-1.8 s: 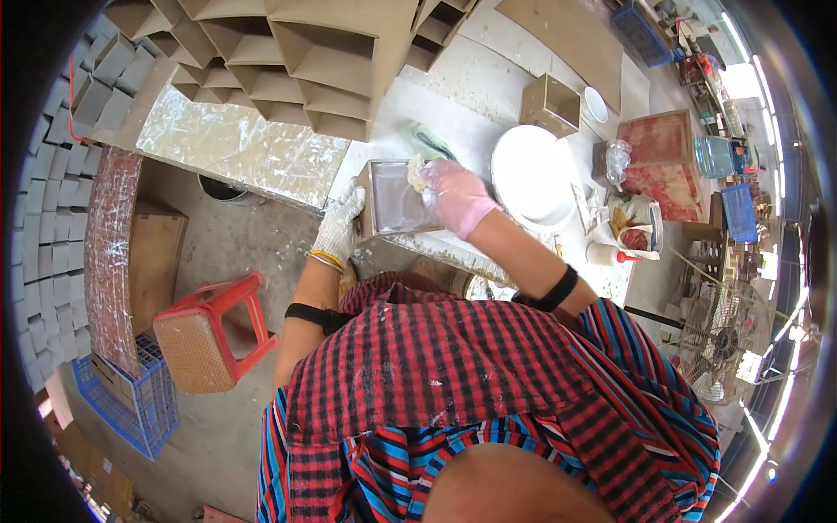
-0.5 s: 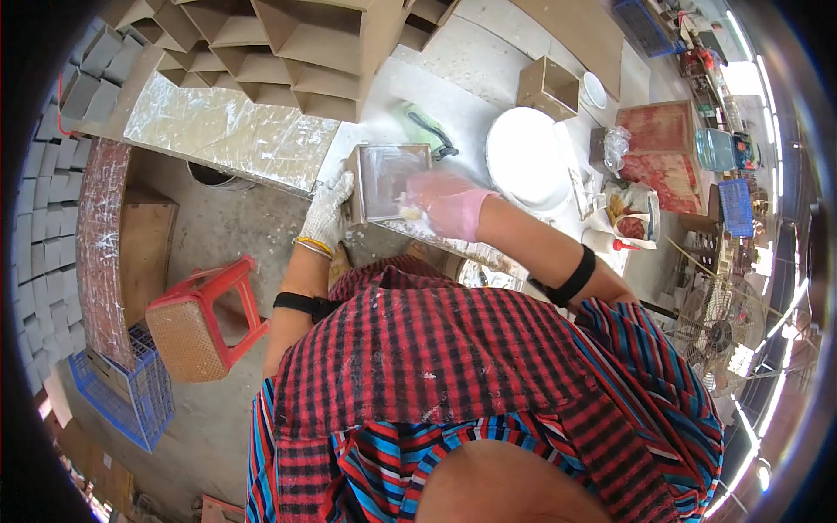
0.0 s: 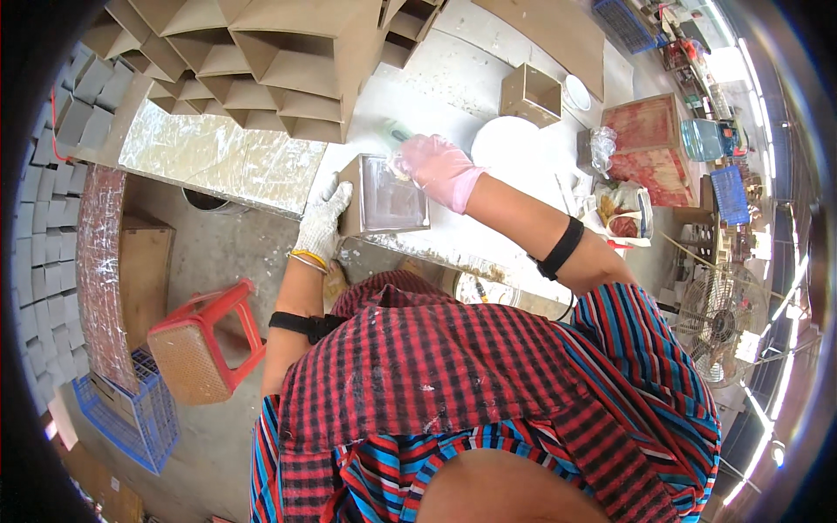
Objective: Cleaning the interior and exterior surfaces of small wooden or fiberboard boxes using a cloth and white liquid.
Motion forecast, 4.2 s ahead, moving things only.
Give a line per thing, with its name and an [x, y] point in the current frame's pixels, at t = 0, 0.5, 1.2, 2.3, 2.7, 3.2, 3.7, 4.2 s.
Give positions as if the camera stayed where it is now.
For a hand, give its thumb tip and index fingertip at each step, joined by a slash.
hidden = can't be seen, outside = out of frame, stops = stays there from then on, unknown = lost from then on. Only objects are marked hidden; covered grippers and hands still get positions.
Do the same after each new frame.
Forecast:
flat cream-colored scraper: [398, 166] [427, 171] [428, 223] [427, 166] [414, 240] [408, 243] [444, 117] [416, 122]
left hand: [349, 187]/[342, 174] [357, 185]/[348, 167] [357, 182]/[350, 166] [345, 189]/[346, 177] [342, 188]/[345, 177] [348, 191]/[353, 182] [385, 219]/[389, 196] [385, 241]/[396, 215]
right hand: [414, 170]/[409, 165] [439, 174]/[436, 167] [448, 233]/[426, 218] [441, 190]/[426, 172] [438, 253]/[423, 232] [420, 239]/[404, 221] [455, 139]/[459, 119] [402, 146]/[408, 118]

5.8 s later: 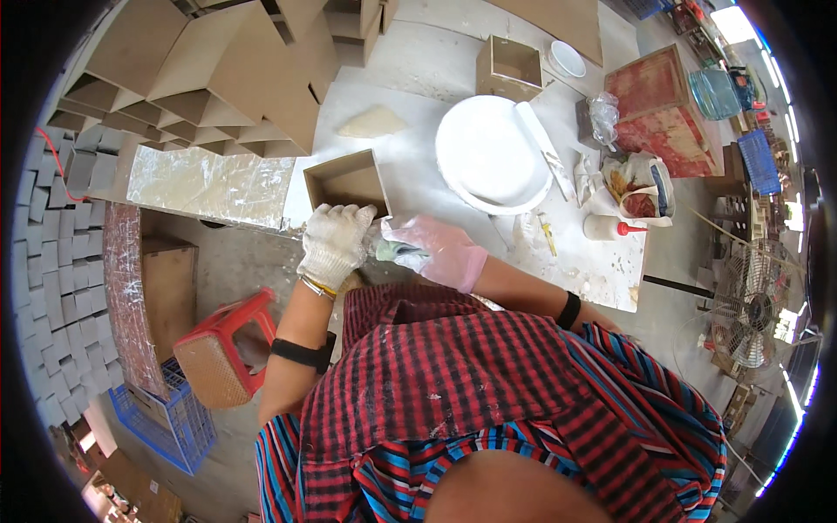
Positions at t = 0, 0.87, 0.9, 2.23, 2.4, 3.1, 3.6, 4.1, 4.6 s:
small open fiberboard box: [347, 190] [353, 183] [352, 184] [350, 198] [347, 186] [355, 191] [358, 183] stops
folded pale green cloth: [398, 251] [329, 245] [326, 248] [293, 172] [299, 155] [333, 163] [392, 214] [407, 217] [403, 211]
left hand: [370, 233]/[368, 210] [351, 235]/[331, 185] [351, 235]/[331, 185] [397, 246]/[394, 208] [389, 234]/[381, 194] [372, 225]/[371, 210] [381, 225]/[377, 222] [381, 214]/[381, 207] [387, 211]/[382, 208]
right hand: [402, 252]/[385, 222] [363, 241]/[337, 224] [368, 240]/[341, 223] [308, 158]/[304, 157] [309, 150]/[309, 141] [346, 158]/[332, 154] [418, 213]/[397, 188] [418, 178]/[421, 159] [419, 177]/[424, 157]

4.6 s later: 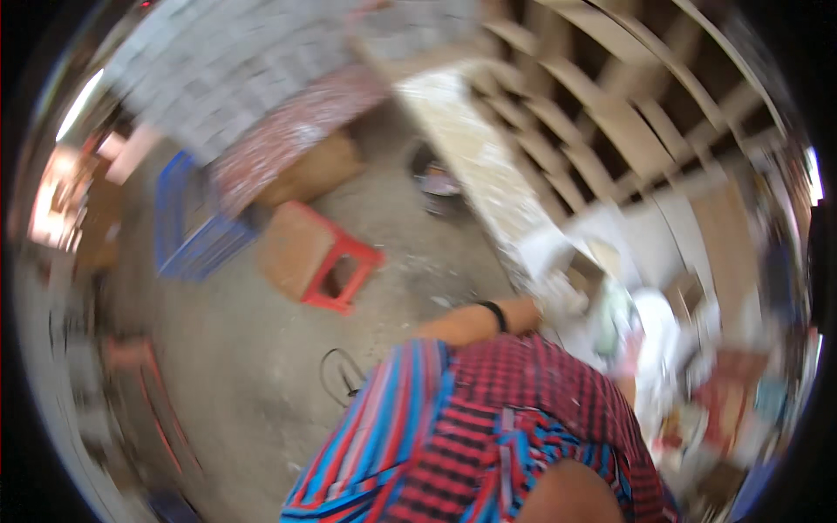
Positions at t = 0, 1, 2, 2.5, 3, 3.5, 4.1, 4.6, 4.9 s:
small open fiberboard box: [577, 277] [572, 278] [581, 270] [635, 276] [649, 260] [658, 257] [660, 271] [645, 280] [632, 291]
folded pale green cloth: [612, 322] [641, 352] [646, 356] [667, 328] [674, 300] [656, 298] [690, 319] [680, 320] [708, 291]
left hand: [571, 309]/[568, 304] [560, 265]/[566, 262] [579, 285]/[586, 269] [641, 283]/[648, 273] [645, 232]/[665, 251] [651, 228]/[669, 240] [663, 239]/[678, 254] [655, 241]/[670, 266] [642, 243]/[654, 266]
right hand: [623, 312]/[624, 303] [641, 350]/[650, 347] [652, 350]/[652, 343] [656, 337]/[681, 320] [663, 309]/[698, 292] [651, 318]/[677, 288] [678, 334]/[707, 310] [674, 325]/[702, 293] [692, 306]/[717, 277]

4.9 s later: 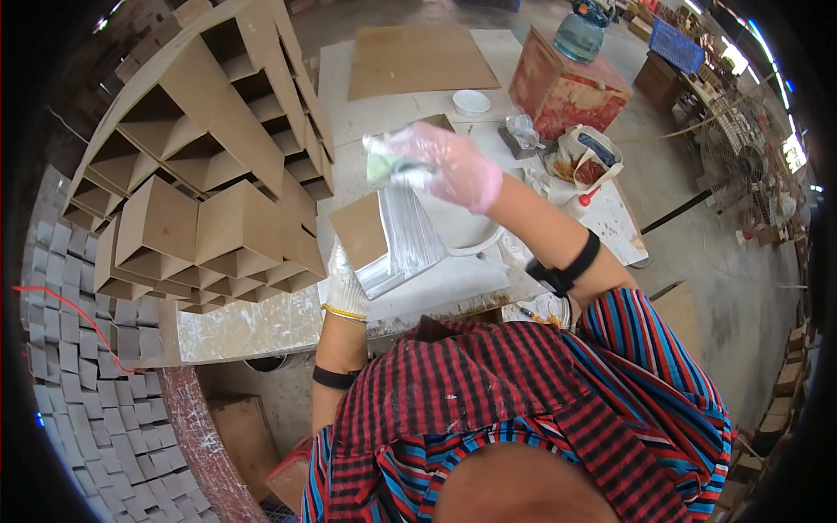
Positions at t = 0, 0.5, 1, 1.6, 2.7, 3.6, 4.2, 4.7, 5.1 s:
small open fiberboard box: [386, 239] [384, 242] [374, 235] [367, 246] [375, 255] [393, 240] [354, 230] [347, 209] [349, 211]
folded pale green cloth: [390, 166] [375, 231] [386, 145] [338, 189] [348, 270] [391, 142] [378, 203] [376, 229] [379, 243]
left hand: [338, 219]/[368, 205] [346, 218]/[375, 207] [315, 211]/[348, 203] [307, 215]/[341, 202] [338, 228]/[372, 211] [344, 236]/[361, 219] [332, 224]/[351, 200] [323, 217]/[339, 200] [321, 218]/[342, 193]
right hand: [405, 187]/[372, 154] [388, 234]/[344, 214] [381, 156]/[362, 118] [368, 199]/[326, 201] [379, 250]/[328, 246] [383, 143]/[368, 104] [396, 215]/[360, 179] [393, 244]/[367, 204] [404, 241]/[376, 210]

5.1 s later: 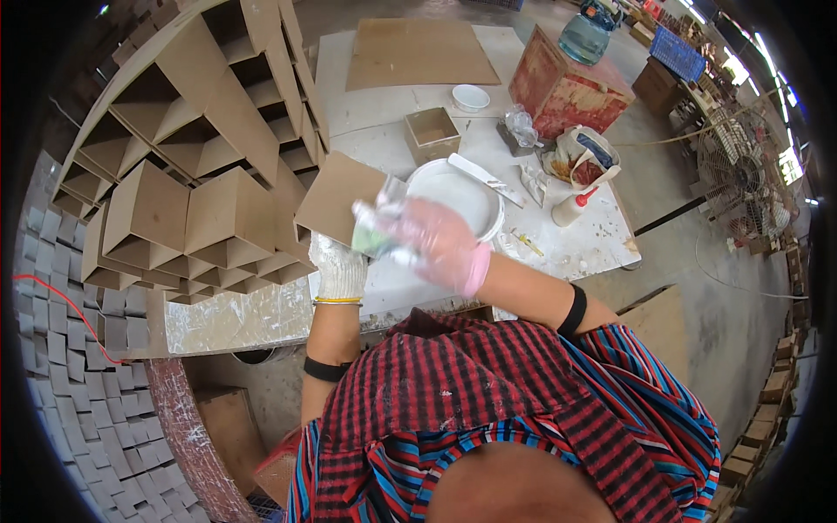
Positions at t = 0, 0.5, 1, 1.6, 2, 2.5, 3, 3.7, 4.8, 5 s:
small open fiberboard box: [345, 203] [365, 221] [376, 236] [376, 227] [377, 224] [373, 247] [374, 246] [383, 248] [368, 193] [377, 195]
folded pale green cloth: [377, 237] [393, 199] [360, 176] [372, 287] [343, 286] [343, 232] [354, 202] [338, 186] [447, 151] [457, 156]
left hand: [316, 210]/[338, 184] [365, 212]/[365, 192] [332, 214]/[354, 199] [343, 225]/[366, 216] [353, 229]/[365, 219] [337, 216]/[361, 209] [324, 219]/[354, 210] [333, 221]/[358, 210] [333, 201]/[368, 178] [333, 186]/[359, 164]
right hand: [401, 235]/[375, 203] [399, 210]/[369, 179] [371, 201]/[340, 162] [381, 272]/[338, 255] [363, 259]/[318, 253] [370, 232]/[314, 214] [364, 209]/[328, 178] [346, 207]/[312, 185] [450, 148]/[447, 124] [462, 151]/[454, 120]

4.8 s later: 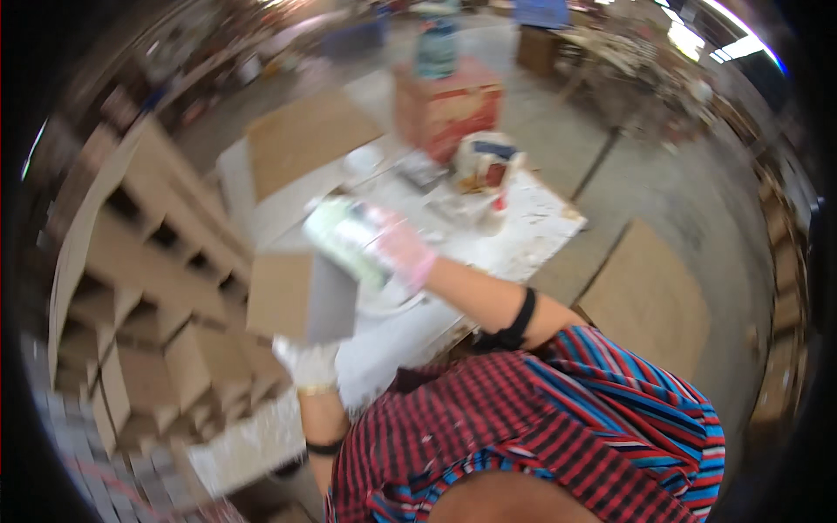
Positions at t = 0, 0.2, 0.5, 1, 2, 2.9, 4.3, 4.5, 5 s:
small open fiberboard box: [302, 298] [311, 295] [298, 299] [287, 294] [283, 296] [291, 311] [329, 322] [312, 323] [341, 324]
folded pale green cloth: [343, 239] [347, 245] [319, 274] [315, 337] [311, 272] [320, 311] [286, 274] [320, 354] [265, 308]
left hand: [277, 317]/[296, 286] [272, 303]/[285, 275] [262, 305]/[274, 278] [260, 306]/[266, 279] [257, 306]/[266, 277] [269, 305]/[284, 281] [281, 315]/[311, 295] [287, 314]/[312, 298] [288, 315]/[309, 297]
right hand: [343, 237]/[333, 213] [347, 241]/[332, 212] [333, 281]/[303, 257] [334, 329]/[295, 313] [321, 293]/[300, 265] [323, 305]/[289, 287] [308, 295]/[271, 275] [331, 338]/[286, 337] [285, 320]/[244, 308]

